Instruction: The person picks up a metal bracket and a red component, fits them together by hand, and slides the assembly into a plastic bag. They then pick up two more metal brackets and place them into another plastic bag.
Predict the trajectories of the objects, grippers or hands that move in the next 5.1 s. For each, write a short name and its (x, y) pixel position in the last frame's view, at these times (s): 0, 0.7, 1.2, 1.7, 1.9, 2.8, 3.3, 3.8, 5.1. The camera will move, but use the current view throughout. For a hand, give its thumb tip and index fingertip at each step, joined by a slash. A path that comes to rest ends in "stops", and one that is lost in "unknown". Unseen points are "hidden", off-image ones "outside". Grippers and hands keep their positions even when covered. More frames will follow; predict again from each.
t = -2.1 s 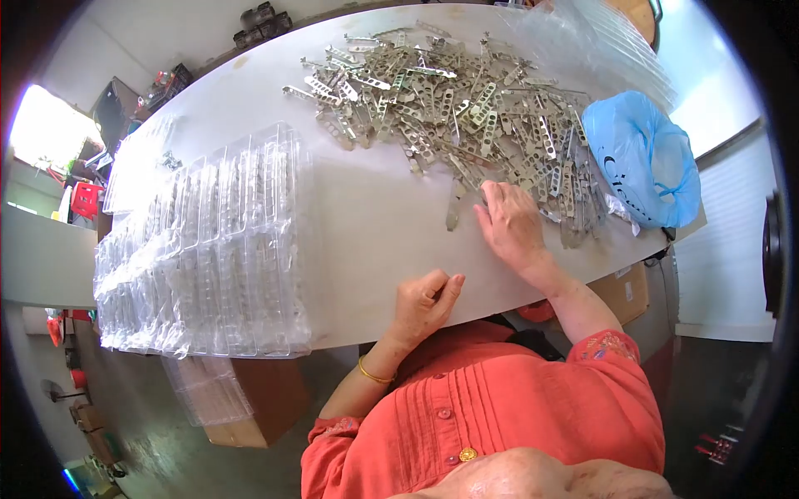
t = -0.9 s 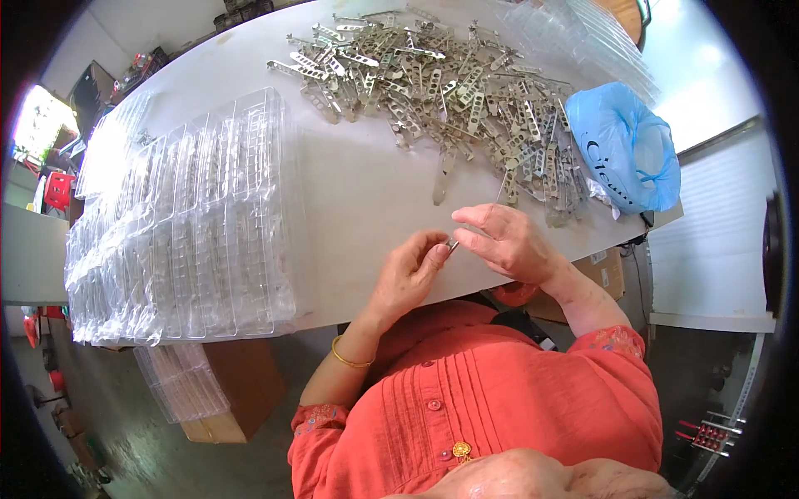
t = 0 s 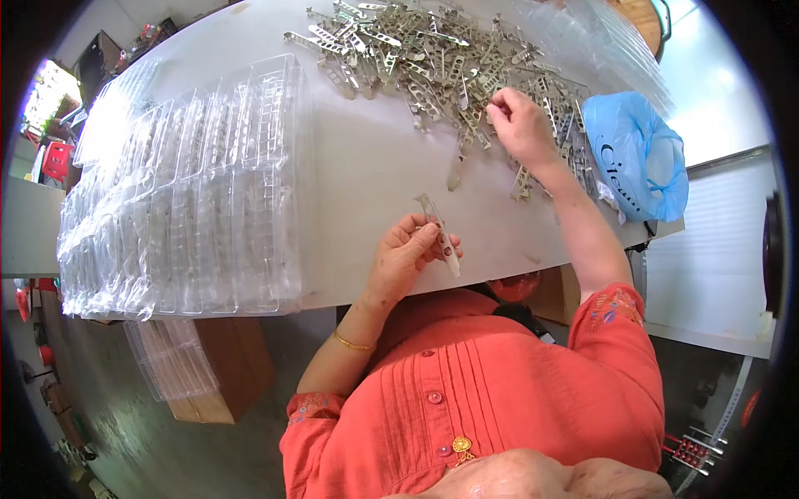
perforated metal bracket: (439, 236) (438, 235) (445, 241) (462, 275) (452, 262) (442, 229) (453, 222) (453, 224) (444, 224)
perforated metal bracket: (494, 114) (466, 208) (464, 234) (464, 234) (464, 234) (471, 217) (476, 228) (473, 214) (461, 222)
left hand: (430, 226)/(440, 224) (426, 228)/(433, 228) (443, 248)/(450, 239) (454, 275)/(456, 267) (440, 275)/(439, 271) (438, 228)/(442, 225) (455, 225)/(452, 221) (450, 221)/(452, 223) (443, 222)/(448, 225)
right hand: (492, 110)/(497, 107) (476, 216)/(483, 206) (484, 244)/(483, 241) (475, 269)/(473, 264) (472, 249)/(471, 243) (482, 216)/(485, 209) (486, 234)/(485, 227) (487, 226)/(489, 224) (467, 237)/(471, 237)

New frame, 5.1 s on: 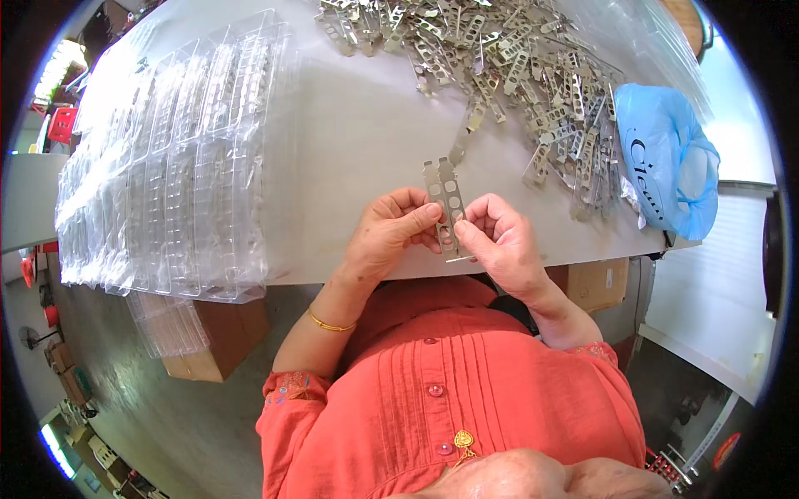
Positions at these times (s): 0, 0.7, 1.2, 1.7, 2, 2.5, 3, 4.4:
perforated metal bracket: (437, 207) (455, 232) (456, 235) (454, 234) (452, 233) (452, 234) (452, 234) (446, 239)
perforated metal bracket: (454, 210) (475, 233) (477, 235) (475, 235) (473, 235) (473, 235) (473, 235) (461, 239)
left hand: (435, 206)/(441, 209) (450, 227)/(455, 228) (451, 231)/(457, 231) (449, 228)/(455, 230) (448, 228)/(454, 231) (447, 227)/(452, 229) (447, 228)/(453, 231) (451, 235)/(457, 232)
right hand: (462, 225)/(466, 225) (481, 249)/(486, 251) (482, 253)/(488, 256) (480, 250)/(485, 254) (478, 252)/(484, 255) (476, 249)/(483, 252) (476, 249)/(483, 252) (473, 247)/(473, 241)

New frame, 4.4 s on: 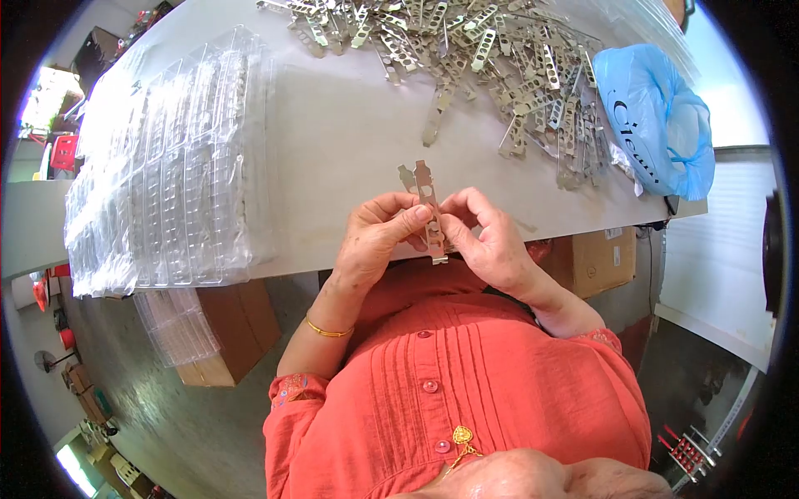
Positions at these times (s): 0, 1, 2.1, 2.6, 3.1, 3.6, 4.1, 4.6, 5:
left hand: (424, 209)/(432, 207) (419, 207)/(408, 172) (419, 212)/(414, 181) stops

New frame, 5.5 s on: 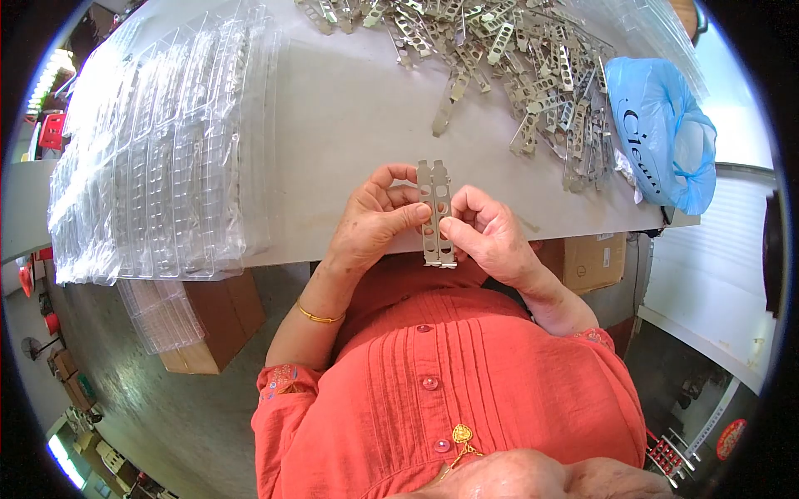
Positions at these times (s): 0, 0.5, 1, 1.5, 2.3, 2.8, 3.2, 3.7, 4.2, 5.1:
perforated metal bracket: (427, 213) (427, 214) (427, 214) (426, 214) (446, 245) (455, 249) (464, 249) (438, 196) (433, 198) (440, 220)
perforated metal bracket: (443, 213) (443, 214) (443, 214) (443, 214) (462, 200) (475, 196) (489, 191) (481, 183) (445, 203) (446, 220)
left hand: (428, 207)/(422, 174) (427, 208)/(421, 174) (428, 209)/(421, 175) (428, 209)/(421, 175) (452, 239)/(444, 209) (453, 231)/(452, 220) (461, 239)/(477, 235) (439, 192)/(437, 194) (432, 189)/(429, 194) (440, 214)/(431, 215)
right hand: (446, 225)/(457, 227) (447, 225)/(456, 226) (446, 226)/(455, 227) (445, 226)/(454, 227) (465, 209)/(471, 209) (477, 207)/(481, 204) (492, 203)/(493, 199) (487, 193)/(487, 189) (452, 212)/(455, 213) (454, 251)/(468, 162)

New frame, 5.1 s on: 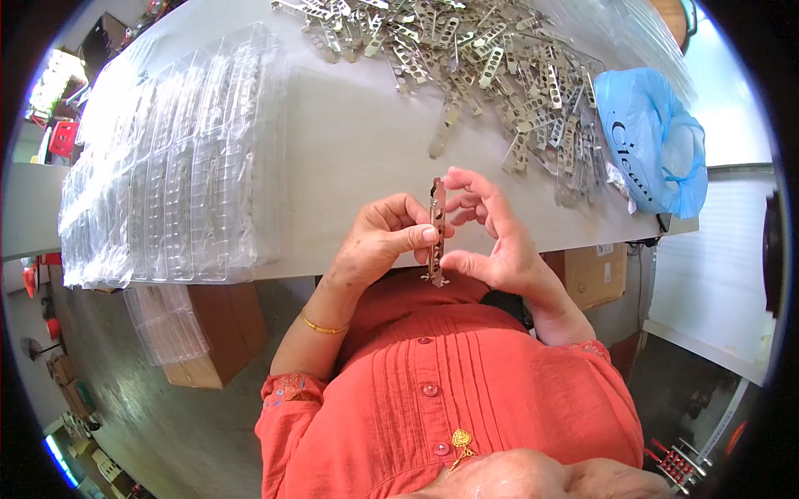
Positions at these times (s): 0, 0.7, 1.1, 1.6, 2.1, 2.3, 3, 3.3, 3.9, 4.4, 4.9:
perforated metal bracket: (434, 232) (448, 242) (447, 242) (446, 248) (468, 265) (491, 233) (474, 215) (467, 217) (469, 216) (463, 213) (460, 221)
perforated metal bracket: (439, 232) (453, 242) (452, 242) (449, 248) (471, 267) (493, 233) (476, 213) (469, 214) (471, 213) (465, 211) (463, 218)
small clear plastic bag: hidden hidden hidden hidden hidden hidden (679, 141) (671, 145) (671, 139) (691, 154) (587, 169)
left hand: (434, 226)/(426, 228) (452, 231)/(440, 235) (451, 235)/(439, 239) (448, 242)/(437, 243) (471, 273)/(465, 259) (479, 253)/(482, 247) (480, 226)/(477, 232) (474, 228)/(471, 234) (475, 225)/(472, 233) (470, 224)/(469, 231) (465, 221)/(471, 220)
right hand: (448, 260)/(459, 179) (455, 299)/(460, 184) unknown

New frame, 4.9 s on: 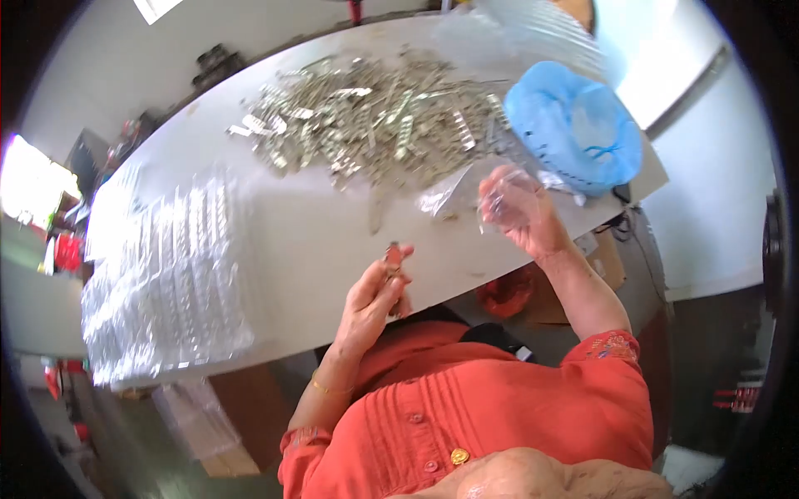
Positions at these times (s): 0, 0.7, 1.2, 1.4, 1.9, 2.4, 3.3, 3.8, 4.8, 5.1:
perforated metal bracket: (395, 277) (359, 265) (360, 271) (370, 272) (362, 301) (368, 298) (343, 296) (336, 294) (338, 296) (343, 299)
perforated metal bracket: (396, 274) (362, 264) (363, 271) (372, 270) (363, 301) (369, 296) (342, 294) (336, 292) (338, 294) (342, 297)
small clear plastic bag: (478, 195) (404, 285) (390, 302) (396, 307) (401, 219) (393, 249) (398, 211) (387, 231) (391, 242) (376, 257)
left hand: (397, 276)/(405, 274) (360, 277)/(364, 273) (360, 282)/(358, 279) (364, 287)/(364, 279) (365, 300)/(377, 301) (372, 301)/(381, 304) (345, 294)/(356, 293) (342, 293)/(351, 292) (341, 293)/(351, 289) (348, 297)/(357, 293)
right hand: (511, 185)/(501, 175) (412, 265)/(401, 263) (406, 302)/(408, 302) (391, 296)/(394, 300) (406, 212)/(399, 222) (402, 214)/(394, 225) (394, 226)/(392, 235) (390, 239)/(390, 253) (383, 251)/(375, 262) (382, 251)/(380, 259)

